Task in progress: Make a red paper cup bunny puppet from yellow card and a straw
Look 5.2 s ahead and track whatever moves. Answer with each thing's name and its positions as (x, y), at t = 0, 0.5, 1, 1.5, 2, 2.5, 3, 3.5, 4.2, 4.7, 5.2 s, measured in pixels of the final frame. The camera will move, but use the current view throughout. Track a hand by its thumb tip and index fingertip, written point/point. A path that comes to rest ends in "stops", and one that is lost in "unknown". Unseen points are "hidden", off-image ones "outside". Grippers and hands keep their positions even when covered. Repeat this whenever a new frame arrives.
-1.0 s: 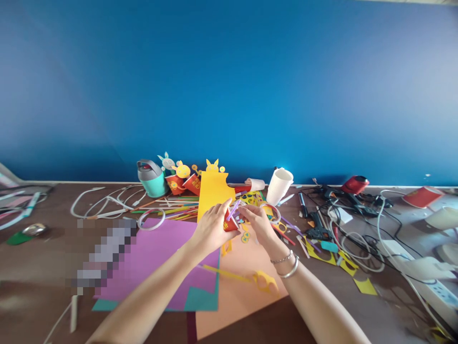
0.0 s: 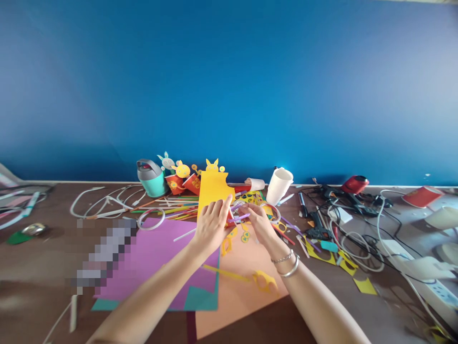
red paper cup with purple straws: (230, 219) (230, 219) (230, 220) (231, 221) (224, 219) (227, 220) (227, 225) (213, 231) (217, 228) (223, 236) (225, 238)
yellow card bunny head: hidden hidden hidden hidden hidden hidden hidden hidden (234, 228) (244, 200) (240, 202)
left hand: (232, 221)/(233, 196) (232, 223)/(235, 196) (230, 226)/(236, 207) (233, 227)/(236, 208) (237, 230)/(233, 206) (238, 232)/(234, 205) (237, 237)/(238, 212) (230, 229)/(228, 207) (225, 214)/(225, 207) (236, 222)/(233, 214) (237, 223)/(233, 214)
right hand: (241, 206)/(239, 212) (242, 205)/(239, 212) (241, 207)/(241, 213) (242, 209)/(243, 215) (251, 205)/(249, 204) (242, 206)/(243, 217) (239, 205)/(241, 219) (234, 228)/(237, 232) (238, 226)/(239, 227) (248, 201)/(248, 208) (244, 204)/(253, 214)

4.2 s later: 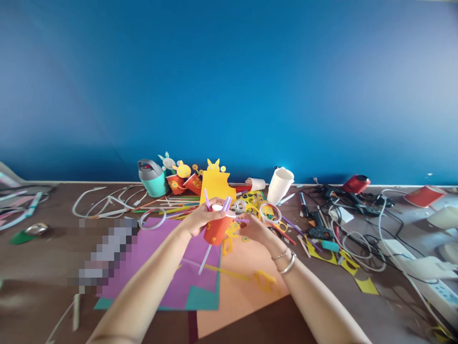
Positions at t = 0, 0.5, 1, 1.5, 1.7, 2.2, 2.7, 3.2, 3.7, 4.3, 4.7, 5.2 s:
red paper cup with purple straws: (218, 227) (224, 235) (226, 237) (226, 238) (226, 238) (228, 239) (227, 243) (228, 246) (228, 245) (229, 239) stops
yellow card bunny head: (235, 227) (245, 199) (241, 202) (240, 202) (241, 202) (243, 203) (246, 207) (249, 212) (247, 210) (244, 203) stops
left hand: (226, 214)/(226, 207) (237, 221)/(234, 213) (238, 222)/(234, 214) (238, 223)/(234, 215) (238, 222)/(235, 215) (240, 225)/(236, 216) (241, 230)/(239, 220) (243, 235)/(241, 224) (242, 232)/(242, 222) (240, 226)/(238, 217) (243, 229)/(236, 218) (243, 229)/(237, 217)
right hand: (239, 226)/(240, 227) (249, 201)/(249, 208) (245, 204)/(254, 213) (244, 204)/(253, 213) (244, 204)/(253, 214) (240, 208)/(238, 211) unknown

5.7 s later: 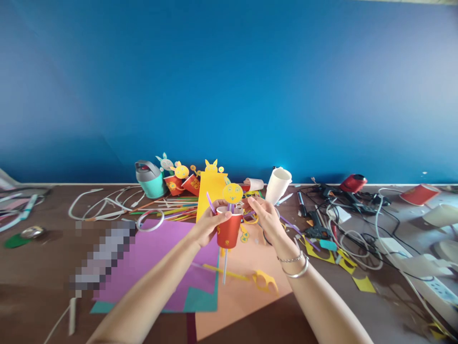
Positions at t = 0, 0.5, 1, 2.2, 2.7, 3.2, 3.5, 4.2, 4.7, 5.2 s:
red paper cup with purple straws: (228, 229) (225, 219) (219, 214) (196, 221) (195, 226) (191, 236) (188, 244) (187, 213) (187, 211) (191, 211)
yellow card bunny head: (233, 194) (221, 187) (219, 183) (200, 193) (203, 196) (198, 200) (196, 207) (184, 189) stops
yellow card sheet: (211, 192) (211, 192) (211, 192) (211, 192) (204, 191) (200, 188) (204, 202) (174, 235) stops
left hand: (232, 212)/(230, 205) (223, 202)/(222, 200) (218, 196)/(220, 195) (189, 203)/(202, 204) (188, 206)/(205, 205) (178, 216)/(207, 206) (172, 225)/(209, 212) (174, 200)/(189, 196) (173, 199)/(187, 196) (179, 200)/(192, 196)
right hand: (249, 198)/(244, 205) (232, 229)/(228, 218) (251, 213)/(244, 206) (231, 218)/(227, 215) (221, 209)/(220, 204) (228, 201)/(223, 197) (229, 208)/(219, 205) (202, 247)/(208, 241) (201, 271)/(194, 256) unknown

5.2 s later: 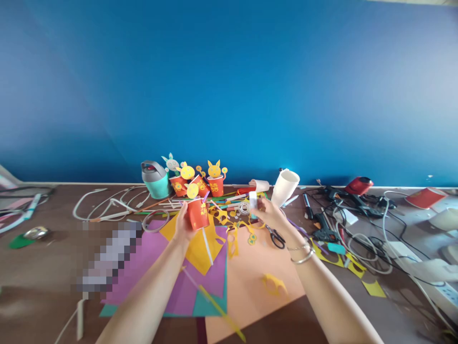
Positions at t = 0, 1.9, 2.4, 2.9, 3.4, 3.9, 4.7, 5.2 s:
red paper cup with purple straws: (198, 213) (208, 223) (210, 232) (221, 233) stops
yellow card bunny head: (192, 191) (210, 195) (221, 201) (232, 200) (233, 201) stops
white marker pen: hidden hidden (256, 217) (276, 213) (261, 220) stops
left hand: (187, 202)/(199, 198) (204, 206)/(211, 206) (214, 205)/(219, 210) (228, 206)/(229, 206) (230, 207)/(231, 207) stops

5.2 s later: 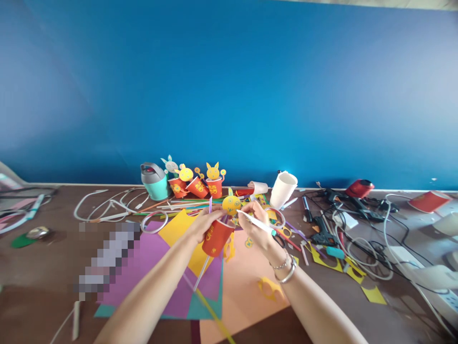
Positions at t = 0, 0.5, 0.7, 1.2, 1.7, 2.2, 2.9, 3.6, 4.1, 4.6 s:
red paper cup with purple straws: (218, 238) (218, 237) (219, 238) (219, 241) (219, 241) (219, 242) (219, 241) (219, 238) (220, 233) (229, 233)
white marker pen: (257, 223) (254, 227) (252, 229) (254, 227) (256, 227) (253, 226) (258, 227) (259, 224) (267, 214) (265, 211)
left hand: (227, 211)/(229, 211) (227, 210)/(229, 211) (229, 212)/(229, 214) (231, 216)/(232, 220) (231, 217)/(233, 220) (232, 218)/(232, 221) (231, 216)/(233, 218) (226, 210)/(228, 209) (223, 206)/(226, 209) (232, 213)/(237, 212)

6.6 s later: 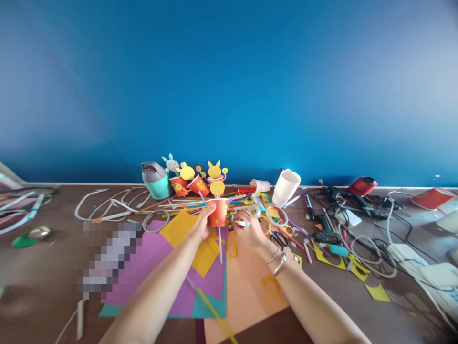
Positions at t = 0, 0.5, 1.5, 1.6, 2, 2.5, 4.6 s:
red paper cup with purple straws: (218, 212) (218, 213) (217, 213) (216, 212) (216, 212) (216, 211) (226, 245)
yellow card bunny head: (218, 188) (217, 188) (217, 187) (215, 188) (214, 186) (214, 185) (226, 215)
white marker pen: (241, 223) (245, 216) (235, 196) (235, 197) (241, 201) (249, 199) hidden
right hand: (236, 222)/(234, 224) (237, 214)/(236, 215) (233, 204)/(236, 209) (232, 204)/(235, 208) (231, 202)/(233, 208) (247, 199)/(243, 199) unknown

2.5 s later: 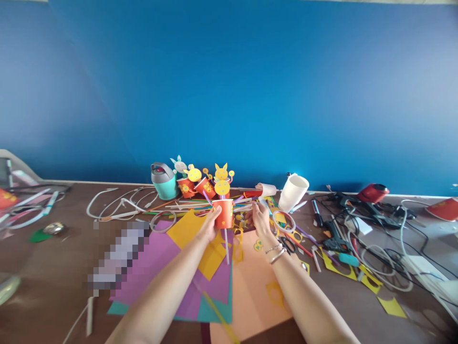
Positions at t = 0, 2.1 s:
red paper cup with purple straws: (223, 213) (233, 248)
yellow card bunny head: (222, 187) (233, 218)
left hand: (221, 206)/(229, 204) (223, 205)/(231, 213)

